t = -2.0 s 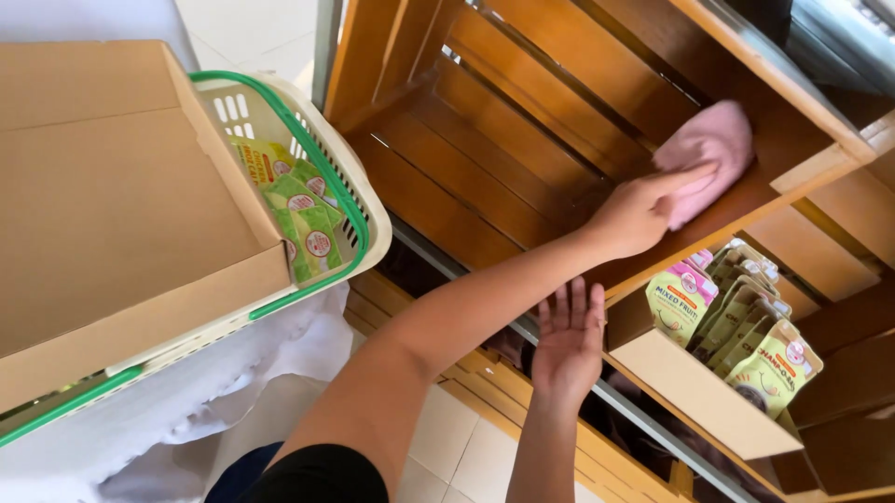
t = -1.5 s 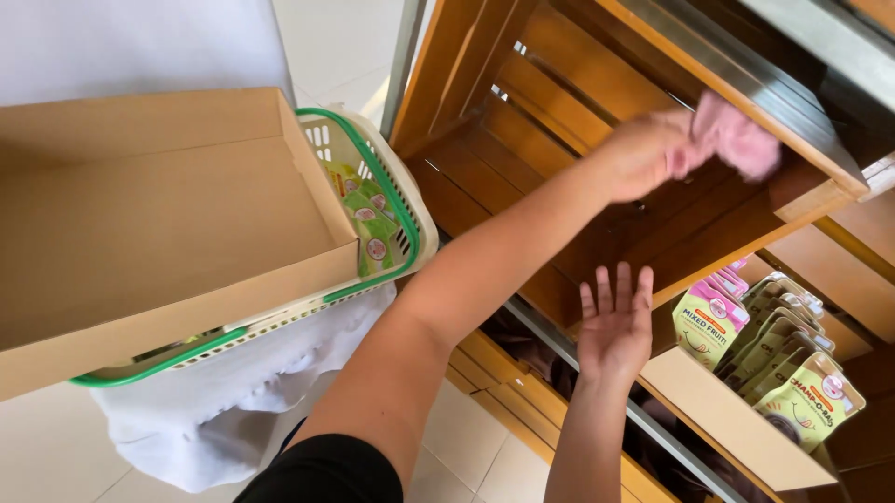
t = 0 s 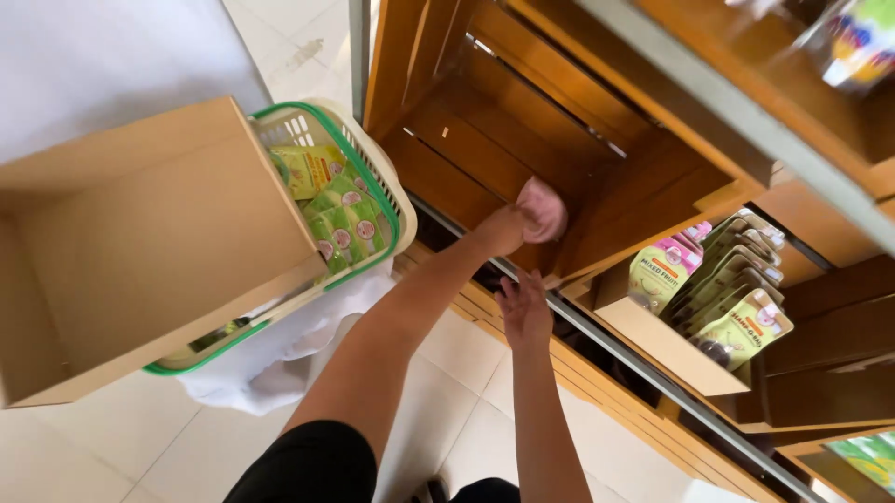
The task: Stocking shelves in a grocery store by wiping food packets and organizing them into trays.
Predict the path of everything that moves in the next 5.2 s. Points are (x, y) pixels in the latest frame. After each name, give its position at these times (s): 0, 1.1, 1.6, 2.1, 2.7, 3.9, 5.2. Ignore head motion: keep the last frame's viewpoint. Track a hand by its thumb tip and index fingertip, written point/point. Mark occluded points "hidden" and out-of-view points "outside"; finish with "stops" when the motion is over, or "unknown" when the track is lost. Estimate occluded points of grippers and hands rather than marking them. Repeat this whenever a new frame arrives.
pink cloth: (541, 210) outside outside outside outside outside (140, 102)
shallow cardboard tray: (154, 251) (154, 251) (154, 251) (154, 251) (154, 251) (154, 251) (329, 271)
left hand: (522, 234)/(532, 231) (498, 499)/(504, 424) outside outside outside outside/(42, 293) (125, 106)/(156, 106)
right hand: (530, 287)/(535, 276) (642, 482)/(606, 454) outside outside outside (216, 330)/(275, 331) (283, 406)/(311, 411)

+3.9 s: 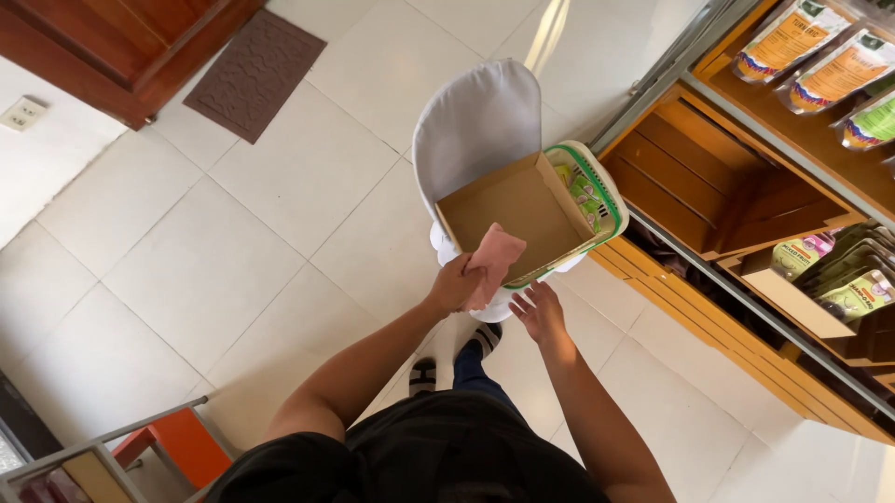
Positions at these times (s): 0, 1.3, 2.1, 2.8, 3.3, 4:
pink cloth: (492, 261) (488, 171) (485, 212) stops
shallow cardboard tray: (515, 221) (586, 253) (588, 272) (628, 293) (699, 286) (778, 271)
left hand: (483, 272)/(485, 260) (479, 170)/(476, 165) (475, 210)/(478, 204) (531, 253)/(535, 245) (561, 267)/(569, 252) (623, 258)/(634, 240)
right hand: (534, 280)/(542, 283) (557, 318)/(562, 324) (554, 339)/(565, 350) (608, 371)/(624, 372) (675, 395)/(688, 393) (706, 375)/(707, 371)

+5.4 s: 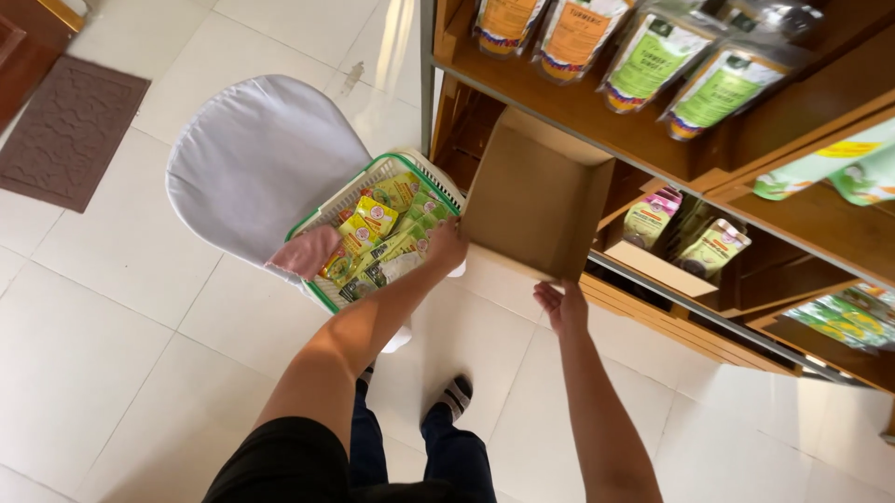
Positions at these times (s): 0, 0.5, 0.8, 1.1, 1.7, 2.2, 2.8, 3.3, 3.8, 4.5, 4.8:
shallow cardboard tray: (537, 197) (557, 153) (552, 149) (541, 164) stops
white wiping cloth: hidden hidden hidden hidden hidden (404, 263) (372, 238) (333, 255) (340, 253) (288, 376) (359, 420)
green monggo with squash packet: hidden hidden hidden hidden hidden (433, 246) (433, 246) (432, 254) (407, 260) (465, 293) (524, 360)
left hand: (465, 236)/(464, 225) (492, 167)/(486, 159) (489, 166)/(483, 163) (487, 176)/(482, 175) (451, 210)/(460, 199) (391, 256)/(394, 247) (385, 253)/(381, 236) (354, 242)/(357, 257) (372, 265)/(375, 255) (391, 313)/(402, 308) (427, 314)/(437, 300)
right hand: (568, 280)/(566, 278) (583, 215)/(592, 220) (577, 213)/(581, 216) (570, 227)/(578, 225) (509, 256)/(515, 250) (416, 274)/(429, 254) (397, 248)/(403, 243) (421, 258)/(423, 255) (381, 251)/(386, 254) (420, 338)/(421, 316) (497, 409)/(489, 384)

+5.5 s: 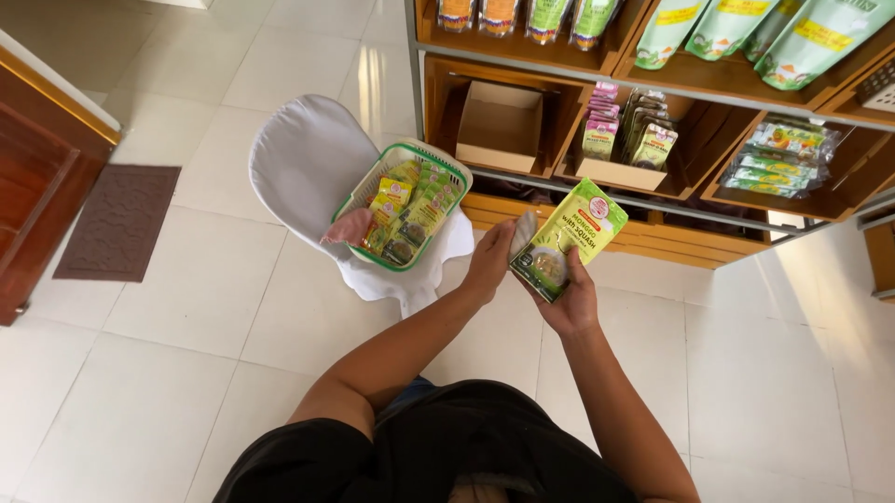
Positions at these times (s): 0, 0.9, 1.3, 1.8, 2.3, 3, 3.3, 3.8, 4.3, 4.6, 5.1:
white wiping cloth: (522, 233) (511, 190) (528, 284) (497, 255) (468, 255) (378, 136) (412, 151) (437, 154) (437, 147) (451, 148) (473, 171)
green monggo with squash packet: (568, 239) (565, 258) (558, 243) (531, 228) (511, 231) (507, 223) (501, 223) (506, 226) (502, 224) (493, 226) (496, 231)
left hand: (508, 220)/(522, 223) (506, 198)/(509, 170) (512, 284)/(528, 286) (476, 257)/(488, 249) (449, 255)/(462, 243) (375, 135)/(383, 116) (405, 155)/(410, 132) (429, 154)/(433, 132) (428, 152)/(430, 122) (432, 156)/(448, 135) (452, 168)/(472, 153)
right hand: (584, 240)/(551, 241) (575, 270)/(543, 267) (593, 255)/(527, 244) (564, 230)/(494, 226) (543, 233)/(477, 231) (515, 225)/(479, 213) (505, 219)/(468, 226) (504, 228)/(478, 233) (493, 235)/(476, 229) stops

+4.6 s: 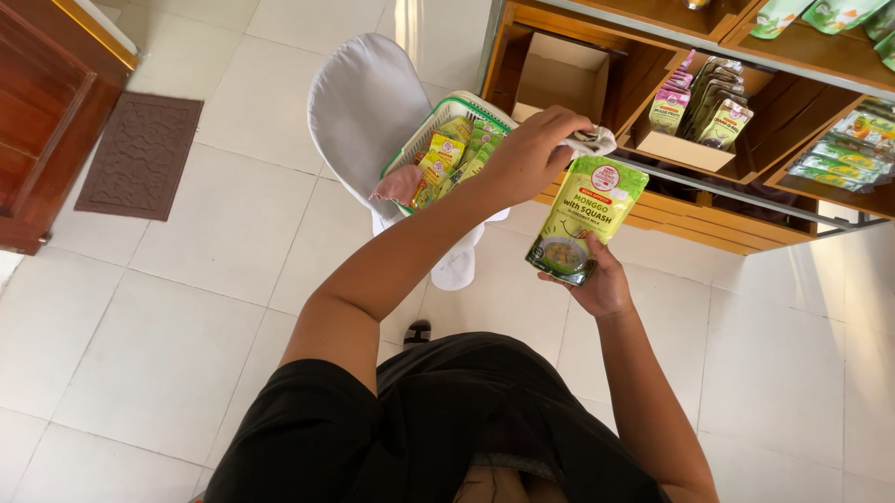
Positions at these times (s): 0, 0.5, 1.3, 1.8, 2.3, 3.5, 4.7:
white wiping cloth: (590, 141) (615, 171) (622, 239) (592, 267) (516, 218) (613, 273) (625, 261)
green monggo with squash packet: (587, 218) (593, 224) (599, 221) (612, 202) (577, 211) (621, 260) (733, 242)
left hand: (564, 146)/(591, 126) (588, 164)/(620, 151) (603, 228)/(623, 232) (576, 263)/(587, 271) (514, 216)/(510, 196) (584, 271)/(608, 273) (619, 264)/(623, 235)
right hand: (598, 231)/(572, 225) (605, 234)/(577, 227) (652, 232)/(588, 222) (666, 228)/(605, 206) (619, 210)/(570, 207) (629, 250)/(590, 255) (717, 247)/(715, 239)

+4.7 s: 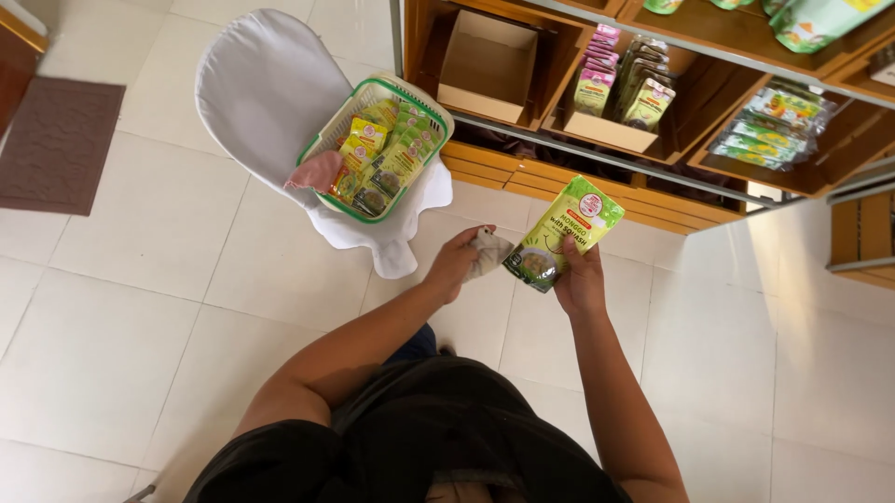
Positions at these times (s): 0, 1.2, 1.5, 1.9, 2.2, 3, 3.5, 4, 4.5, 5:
white wiping cloth: (488, 253) (497, 135) (491, 116) (504, 83) (503, 79) (510, 88) (474, 150) (425, 179) (414, 171) (415, 166)
green monggo with squash packet: (564, 233) (526, 86) (518, 75) (521, 56) (517, 53) (522, 44) (502, 34) stops
green monggo with squash packet: (393, 173) (393, 173) (393, 173) (393, 173) (393, 173) (393, 173) (393, 173) (393, 173) (430, 178) (424, 160)
left hand: (480, 257)/(488, 227) (493, 118)/(497, 121) (491, 98)/(493, 100) (499, 66)/(501, 68) (499, 60)/(497, 58) (511, 63)/(508, 72) (473, 140)/(472, 133) (431, 174)/(429, 180) (416, 171)/(408, 170) (422, 166)/(414, 168)
right hand: (570, 237)/(573, 228) (537, 123)/(537, 124) (531, 98)/(532, 101) (534, 70)/(534, 68) (530, 60)/(524, 60) (520, 69)/(524, 57) (484, 156)/(481, 156) (437, 178)/(437, 178) (424, 203)/(423, 204) (461, 194)/(461, 195)

